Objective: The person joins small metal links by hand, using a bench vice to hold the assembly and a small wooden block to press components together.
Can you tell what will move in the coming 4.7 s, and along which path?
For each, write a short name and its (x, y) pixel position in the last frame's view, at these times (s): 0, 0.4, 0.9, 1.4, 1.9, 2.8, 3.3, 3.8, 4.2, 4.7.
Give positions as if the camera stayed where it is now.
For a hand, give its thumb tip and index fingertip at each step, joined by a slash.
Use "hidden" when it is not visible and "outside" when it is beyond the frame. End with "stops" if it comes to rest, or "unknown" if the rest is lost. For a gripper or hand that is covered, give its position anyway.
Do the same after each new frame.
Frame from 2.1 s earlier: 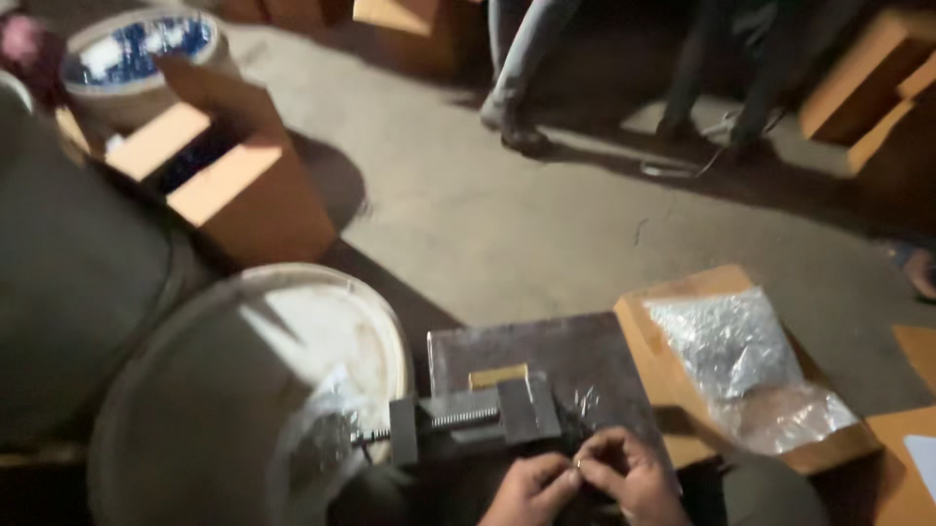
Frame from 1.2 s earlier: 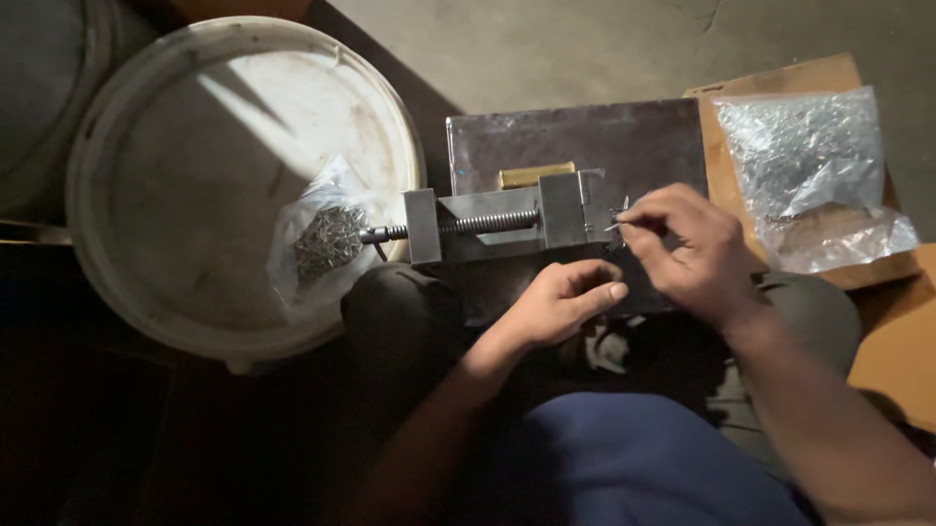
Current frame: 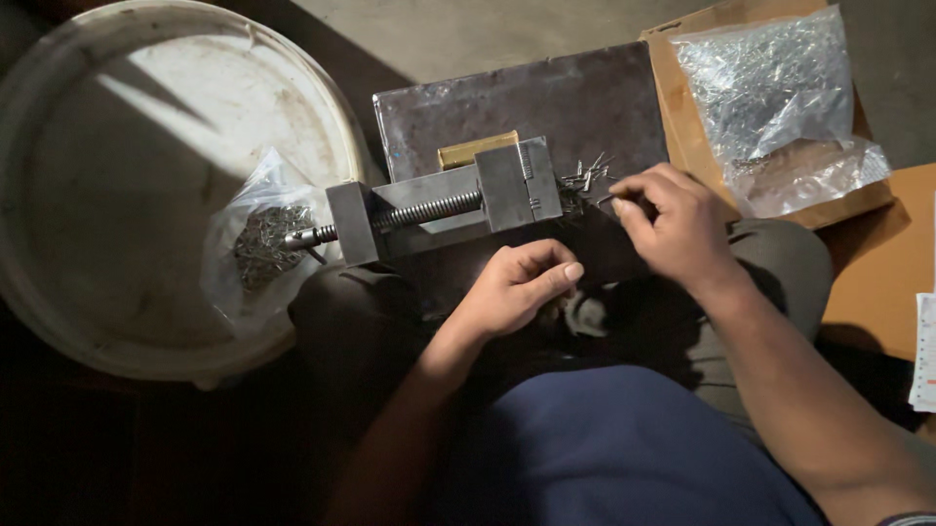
small metal link: hidden hidden hidden hidden (582, 195) (564, 247) (511, 184) hidden hidden hidden
left hand: (577, 268)/(576, 281) (576, 266)/(574, 278) (576, 266)/(577, 277) (572, 266)/(573, 274) (570, 269)/(569, 277) (556, 254)/(557, 277) (561, 255)/(572, 250) stops
right hand: (619, 201)/(619, 189) (606, 204)/(593, 195) (612, 195)/(613, 189) (605, 206)/(601, 193) (601, 210)/(595, 195) (576, 254)/(575, 246) (524, 182)/(529, 170) (584, 145)/(582, 138) (604, 166)/(607, 152) (582, 172)/(587, 162)

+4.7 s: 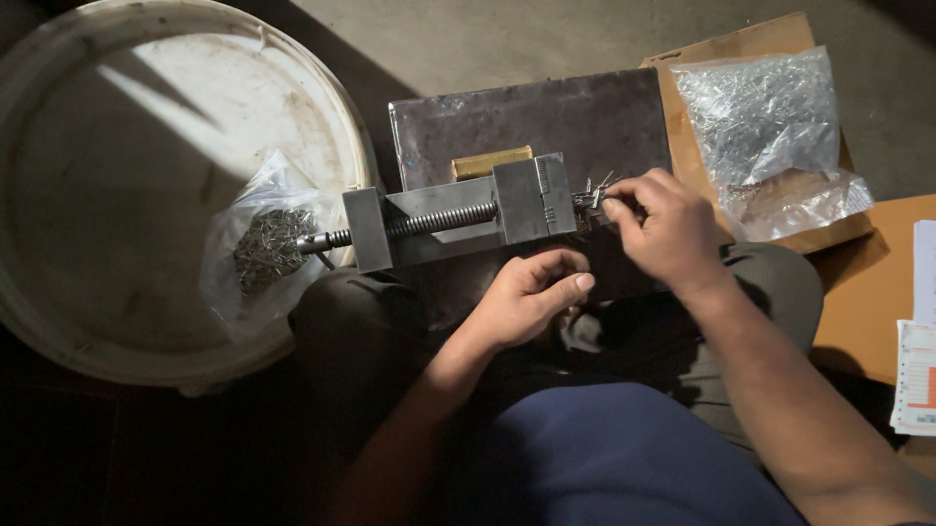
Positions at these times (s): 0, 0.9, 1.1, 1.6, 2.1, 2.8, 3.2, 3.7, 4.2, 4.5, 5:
small metal link: (600, 197) (618, 291) (614, 282) (584, 207) (571, 202) hidden hidden hidden hidden hidden hidden
small metal link: hidden hidden hidden hidden hidden hidden (619, 194) (612, 242) (573, 261) (576, 258) (571, 197)
left hand: (587, 280)/(592, 278) (609, 293)/(615, 314) (602, 282)/(613, 306) (543, 241)/(539, 242) (539, 247)/(532, 235) (531, 249)/(524, 243) (532, 254)/(527, 242) (576, 268)/(561, 237) (560, 270)/(556, 258) (553, 270)/(555, 250) (546, 257)/(533, 240)
right hand: (608, 201)/(614, 191) (629, 291)/(625, 283) (628, 294)/(629, 284) (593, 206)/(596, 197) (581, 204)/(583, 193) (644, 181)/(642, 167) (629, 189)/(633, 185) (645, 233)/(632, 243) (588, 266)/(591, 254) (593, 264)/(591, 255) (588, 197)/(590, 186)

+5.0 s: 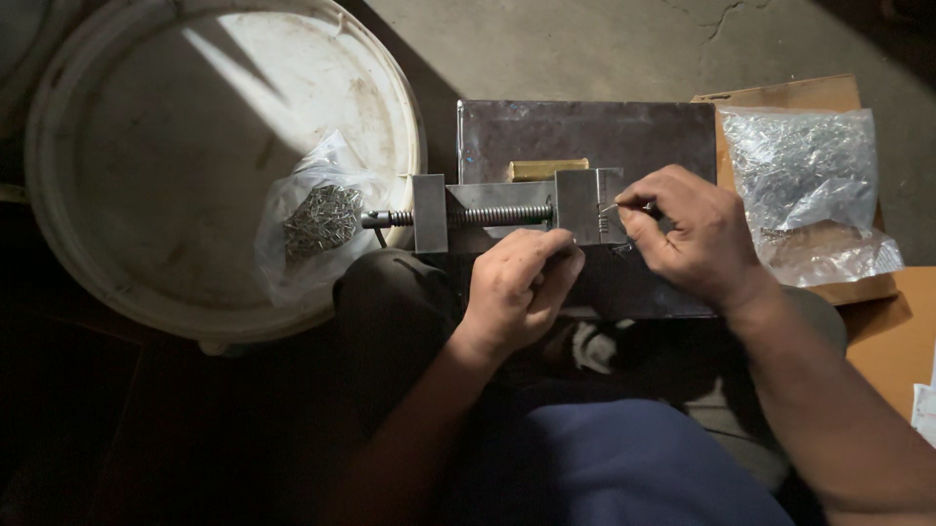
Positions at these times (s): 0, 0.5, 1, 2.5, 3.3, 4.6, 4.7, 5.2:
small metal link: hidden hidden hidden (627, 213) (605, 218) hidden hidden hidden
small metal link: hidden hidden hidden hidden hidden (656, 213) (668, 220) (665, 276)
left hand: (579, 258)/(571, 240) (577, 260)/(572, 239) (576, 258)/(571, 240) (584, 262)/(575, 239) (577, 263)/(570, 238) (581, 254)/(578, 236) (600, 258)/(593, 244) (658, 284)/(664, 284)
right hand: (624, 209)/(628, 200) (621, 221)/(617, 205) (665, 208)/(667, 198) (644, 211)/(648, 205) (612, 226)/(619, 215) (666, 207)/(670, 205) (680, 214)/(685, 211) (676, 282)/(681, 269)

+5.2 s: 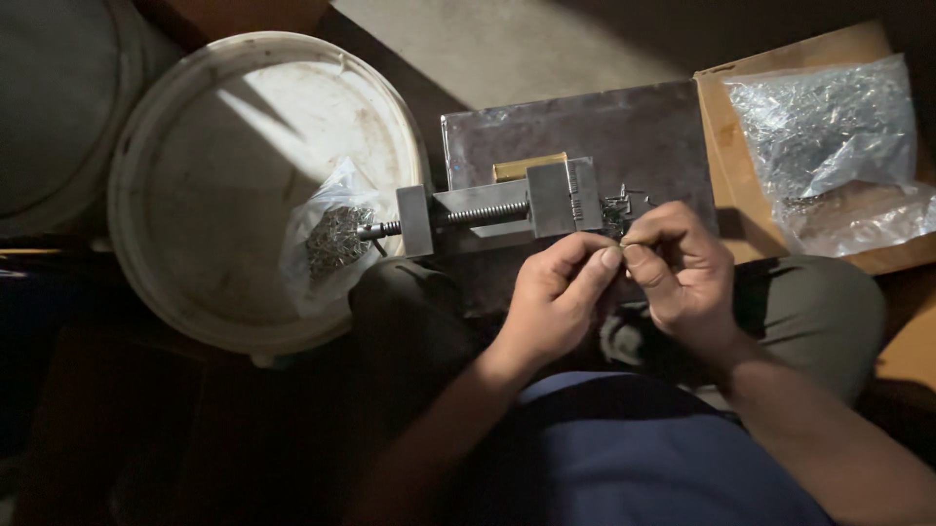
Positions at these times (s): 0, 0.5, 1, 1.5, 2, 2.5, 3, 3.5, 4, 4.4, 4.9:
small metal link: (622, 247) (646, 255) (662, 258) (658, 270) (630, 266) (581, 198) (579, 201) hidden hidden hidden hidden
small metal link: hidden hidden hidden hidden hidden (568, 250) (568, 250) (582, 276) (587, 205) (577, 201) hidden
left hand: (613, 255)/(625, 255) (654, 275)/(633, 247) (667, 281)/(664, 271) (647, 281)/(652, 294) (610, 284)/(611, 302) (560, 259)/(567, 274) (559, 260)/(568, 275) (570, 279)/(578, 296) (558, 259)/(573, 259) (567, 263)/(577, 259) (563, 267)/(572, 260)
right hand: (631, 252)/(636, 238) (648, 252)/(648, 245) (674, 258)/(675, 251) (673, 274)/(667, 265) (641, 257)/(642, 258) (588, 196)/(595, 188) (583, 204)/(585, 193) (588, 284)/(589, 273) (598, 208)/(603, 199) (587, 208)/(588, 193) (644, 176)/(644, 172)

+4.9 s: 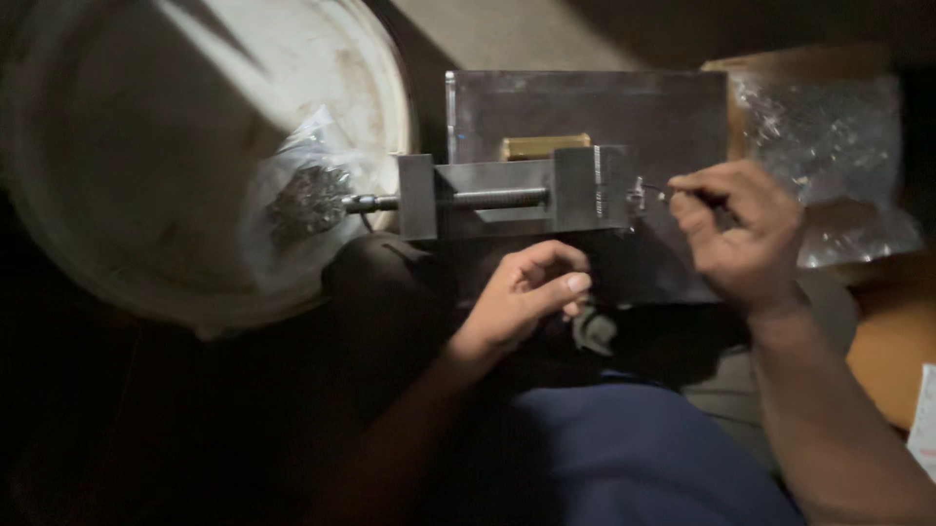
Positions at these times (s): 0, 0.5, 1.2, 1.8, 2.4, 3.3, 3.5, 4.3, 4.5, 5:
small metal link: hidden hidden hidden hidden hidden (606, 279) (604, 278) (622, 189) (629, 184) (629, 205)
small pile of loose metal links: (638, 200) (644, 199) (654, 196) (663, 180) stops
left hand: (581, 280)/(587, 272) (582, 296)/(578, 291) (593, 296)/(588, 291) (591, 298)/(589, 289) (594, 302)/(591, 294) (597, 285)/(599, 290) (595, 282)/(599, 289) (587, 277)/(588, 258) (596, 269)/(597, 251) (613, 283)/(614, 262)
right hand: (681, 193)/(681, 189) (616, 259)/(631, 198) (636, 248)/(676, 162) (664, 260)/(662, 225) (628, 269)/(657, 267) (613, 289)/(612, 281) (613, 286)/(617, 276) (637, 191)/(645, 184) (644, 191)/(650, 180) (642, 206)/(651, 196)

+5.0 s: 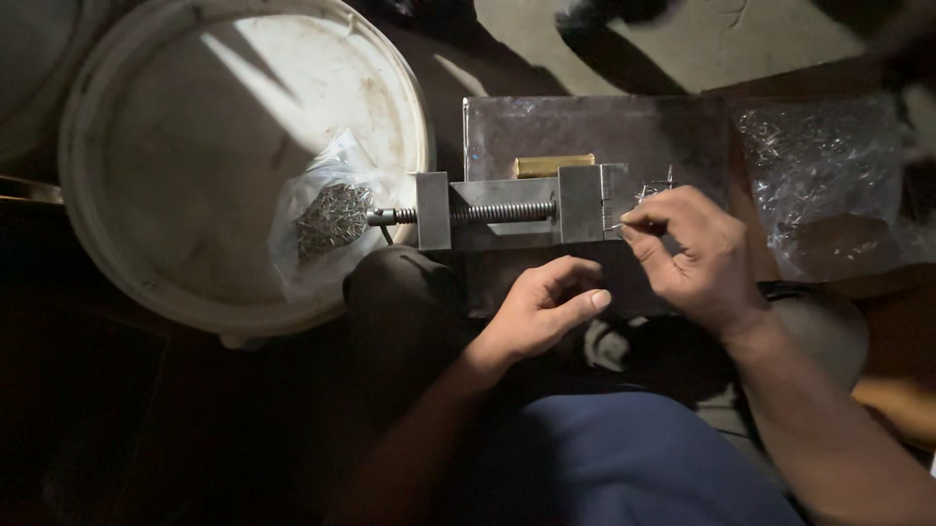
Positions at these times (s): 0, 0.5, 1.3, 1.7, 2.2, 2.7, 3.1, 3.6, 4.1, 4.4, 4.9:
small metal link: hidden hidden hidden hidden hidden hidden hidden (674, 221) (650, 284) (614, 295) (599, 288)
left hand: (604, 300)/(606, 280) (603, 297)/(605, 274) (592, 280)/(592, 262) (574, 292)/(579, 281) (599, 298)/(600, 285) (599, 299)/(601, 284) (604, 301)/(606, 286) (604, 300)/(606, 285) (610, 301)/(612, 279) (605, 294)/(605, 303) (585, 282)/(590, 301)
right hand: (626, 227)/(634, 218) (617, 236)/(622, 221) (652, 211)/(655, 179) (669, 215)/(676, 215) (709, 221)/(702, 209) (706, 215)/(700, 200) (699, 227)/(697, 214) (681, 224)/(687, 220) (672, 277)/(666, 286) (626, 288)/(617, 293) (612, 294)/(611, 285)

